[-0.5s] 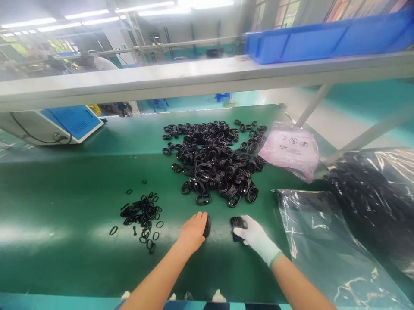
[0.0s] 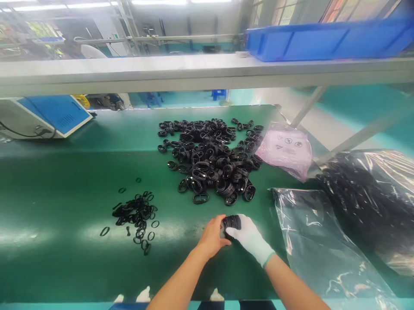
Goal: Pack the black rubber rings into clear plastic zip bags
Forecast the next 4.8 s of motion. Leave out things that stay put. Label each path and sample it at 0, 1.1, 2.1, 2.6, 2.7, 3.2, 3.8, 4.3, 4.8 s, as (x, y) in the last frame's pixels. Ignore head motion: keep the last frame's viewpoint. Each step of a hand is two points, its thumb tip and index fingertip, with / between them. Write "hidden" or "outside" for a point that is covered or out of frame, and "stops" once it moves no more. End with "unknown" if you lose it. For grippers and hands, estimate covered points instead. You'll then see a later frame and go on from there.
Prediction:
black oval ring bundle: hidden hidden hidden hidden (193, 186) (213, 226) hidden hidden hidden
left hand: (230, 247)/(226, 218) (210, 220)/(210, 209) (225, 246)/(222, 216) (219, 228)/(215, 209) (204, 204)/(202, 197) (211, 236)/(209, 238) (216, 242)/(217, 244) (219, 245)/(219, 216) (216, 239)/(219, 215)

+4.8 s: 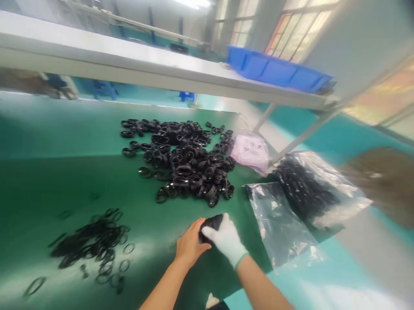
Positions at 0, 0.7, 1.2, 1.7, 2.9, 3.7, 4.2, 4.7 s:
stack of black oval rings: (212, 226) (213, 224) (255, 235) (358, 281) (286, 217) (280, 201) (277, 192) (273, 189)
clear plastic zip bag: (278, 221) (278, 221) (278, 221) (285, 216) (300, 211) (291, 214) (286, 216) (284, 213)
left hand: (206, 245)/(205, 219) (202, 241)/(205, 220) (234, 232)/(227, 216) (295, 247)/(296, 249) (316, 239)/(320, 238) unknown
right hand: (209, 228)/(221, 215) (205, 231)/(226, 215) (254, 243)/(260, 227) (381, 294)/(341, 256) (290, 222)/(297, 207) unknown

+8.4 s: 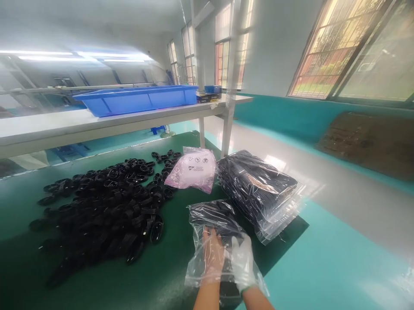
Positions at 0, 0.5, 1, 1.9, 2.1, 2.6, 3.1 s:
clear plastic zip bag: (220, 241) (227, 254) (233, 258) (219, 255) stops
stack of black oval rings: hidden hidden hidden hidden hidden (128, 293) (134, 280)
right hand: (237, 239)/(237, 232) (243, 246)/(240, 235) (224, 267)/(215, 253) (206, 261)/(205, 250) (224, 285)/(222, 279) outside/(123, 291) outside

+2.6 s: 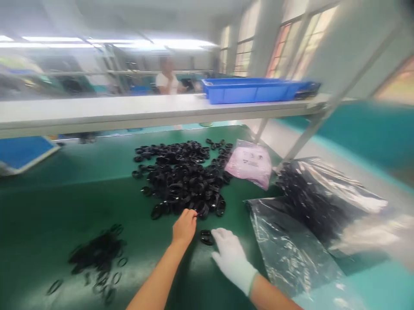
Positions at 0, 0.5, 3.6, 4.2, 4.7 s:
clear plastic zip bag: (288, 244) (288, 244) (295, 234) stops
left hand: (193, 219)/(197, 216) (297, 308)/(295, 295) (325, 277)/(326, 284) (324, 275)/(327, 283) (325, 275)/(329, 284)
right hand: (219, 252)/(213, 234) outside/(346, 309) (272, 221)/(273, 217) (280, 229)/(280, 228) (284, 233)/(284, 228)

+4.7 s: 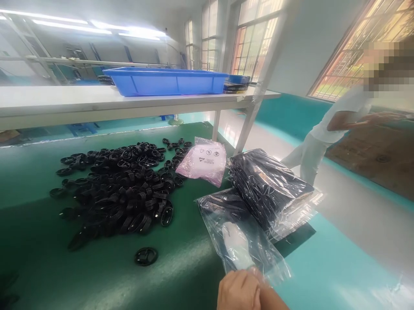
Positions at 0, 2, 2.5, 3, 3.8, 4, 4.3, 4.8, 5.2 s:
clear plastic zip bag: (238, 234) (235, 239) (236, 247) (230, 249) stops
stack of black oval rings: (146, 256) (146, 256) (146, 256) (141, 264) (139, 278) (143, 280) (138, 287) (136, 282) (139, 280)
black oval ring bundle: hidden hidden hidden hidden (129, 234) (133, 235) (117, 284) hidden hidden
left hand: (250, 282)/(253, 292) (225, 279)/(219, 293) (207, 286)/(206, 304) (147, 272)/(143, 255) (124, 249)/(128, 242) (123, 253)/(127, 251) (108, 293)/(120, 271) outside/(133, 269) (130, 308)/(138, 266)
right hand: (227, 237)/(229, 231) (234, 234)/(233, 229) (236, 268)/(234, 260) (181, 308)/outside (140, 292)/(145, 262) (147, 294)/(147, 266) (141, 301)/(142, 273) (134, 282)/(139, 271) (136, 279)/(138, 273)

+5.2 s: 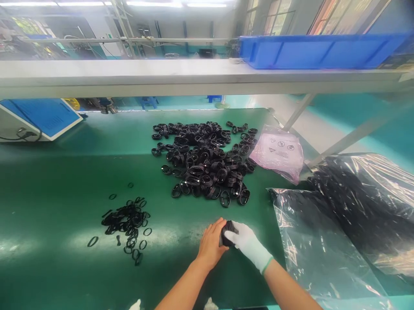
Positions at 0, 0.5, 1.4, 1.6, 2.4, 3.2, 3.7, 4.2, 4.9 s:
stack of black oval rings: (229, 233) (227, 231) (224, 233) (223, 234) (223, 232) (220, 234) stops
left hand: (224, 250)/(226, 222) (227, 208)/(228, 209) (219, 231)/(217, 225) (218, 252)/(219, 222) (194, 222)/(200, 224) (216, 256)/(212, 224) (206, 204)/(205, 198) (199, 224)/(197, 226) (208, 249)/(208, 252)
right hand: (229, 232)/(225, 227) (228, 234)/(226, 230) (223, 235)/(226, 230) (223, 236)/(226, 229) (222, 237)/(226, 229) (221, 237)/(227, 226) (217, 237)/(228, 226) stops

